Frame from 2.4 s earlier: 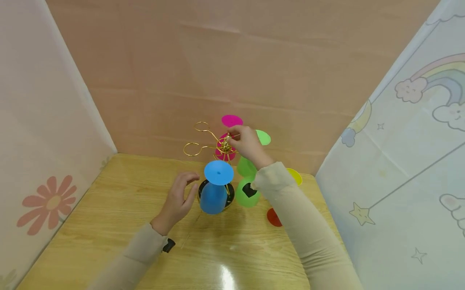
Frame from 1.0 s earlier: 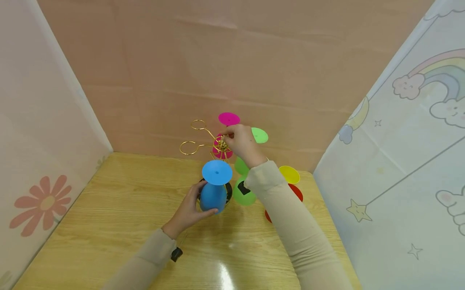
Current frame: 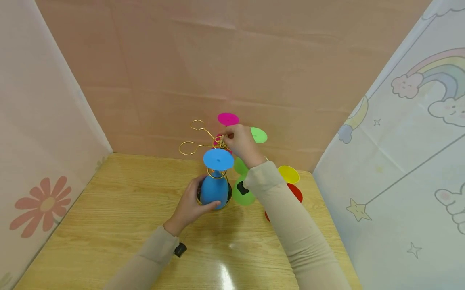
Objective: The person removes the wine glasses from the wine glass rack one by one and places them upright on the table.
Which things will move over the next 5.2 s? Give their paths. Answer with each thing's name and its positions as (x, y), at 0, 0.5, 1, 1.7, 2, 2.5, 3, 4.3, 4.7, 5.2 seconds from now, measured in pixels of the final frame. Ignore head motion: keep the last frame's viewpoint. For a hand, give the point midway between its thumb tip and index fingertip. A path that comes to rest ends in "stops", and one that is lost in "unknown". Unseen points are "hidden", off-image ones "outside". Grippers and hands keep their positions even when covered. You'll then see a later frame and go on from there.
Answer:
blue plastic wine glass: (216, 184) (215, 181) (210, 178) (202, 181) (195, 184) (193, 195) (197, 202) (209, 214) stops
left hand: (216, 190) (215, 187) (211, 184) (203, 188) (197, 192) (194, 202) (195, 210) (204, 218) stops
right hand: (224, 136) (223, 136) (223, 137) (223, 136) (223, 136) (224, 136) (224, 135) (234, 155) (234, 188) (227, 208)

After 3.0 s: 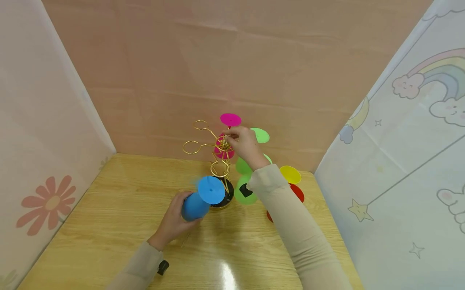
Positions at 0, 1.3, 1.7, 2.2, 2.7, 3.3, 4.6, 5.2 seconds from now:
blue plastic wine glass: (201, 201) (212, 213) (213, 215) (213, 214) (213, 215) (214, 216) (222, 212) (237, 209)
left hand: (198, 209) (207, 216) (208, 219) (209, 218) (211, 219) (212, 221) (213, 202) (211, 163)
right hand: (227, 135) (237, 155) (237, 187) (230, 207) (229, 214) (229, 215) (237, 217) (247, 219)

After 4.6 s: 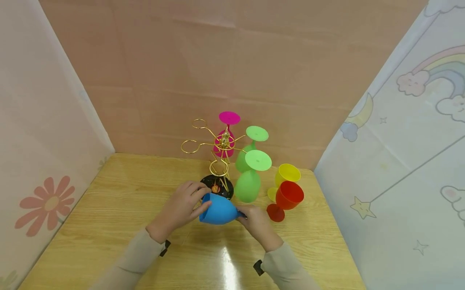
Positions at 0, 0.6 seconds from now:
blue plastic wine glass: (222, 210) (237, 208)
left hand: (213, 201) (209, 162)
right hand: (236, 216) (246, 218)

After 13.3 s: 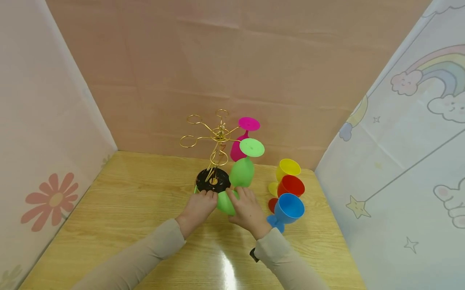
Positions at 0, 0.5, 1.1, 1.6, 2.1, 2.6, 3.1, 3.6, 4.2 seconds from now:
green plastic wine glass: (224, 202) (222, 201) (220, 201) (213, 195) (191, 183) (170, 171) (165, 169) (168, 171) (169, 173)
left hand: (213, 201) (212, 199) (208, 197) (197, 194) (180, 188) (170, 180) (171, 180) (173, 181) (174, 183)
right hand: (230, 206) (229, 205) (225, 205) (227, 200) (253, 177) (272, 148) (252, 126) (229, 123) (222, 127)

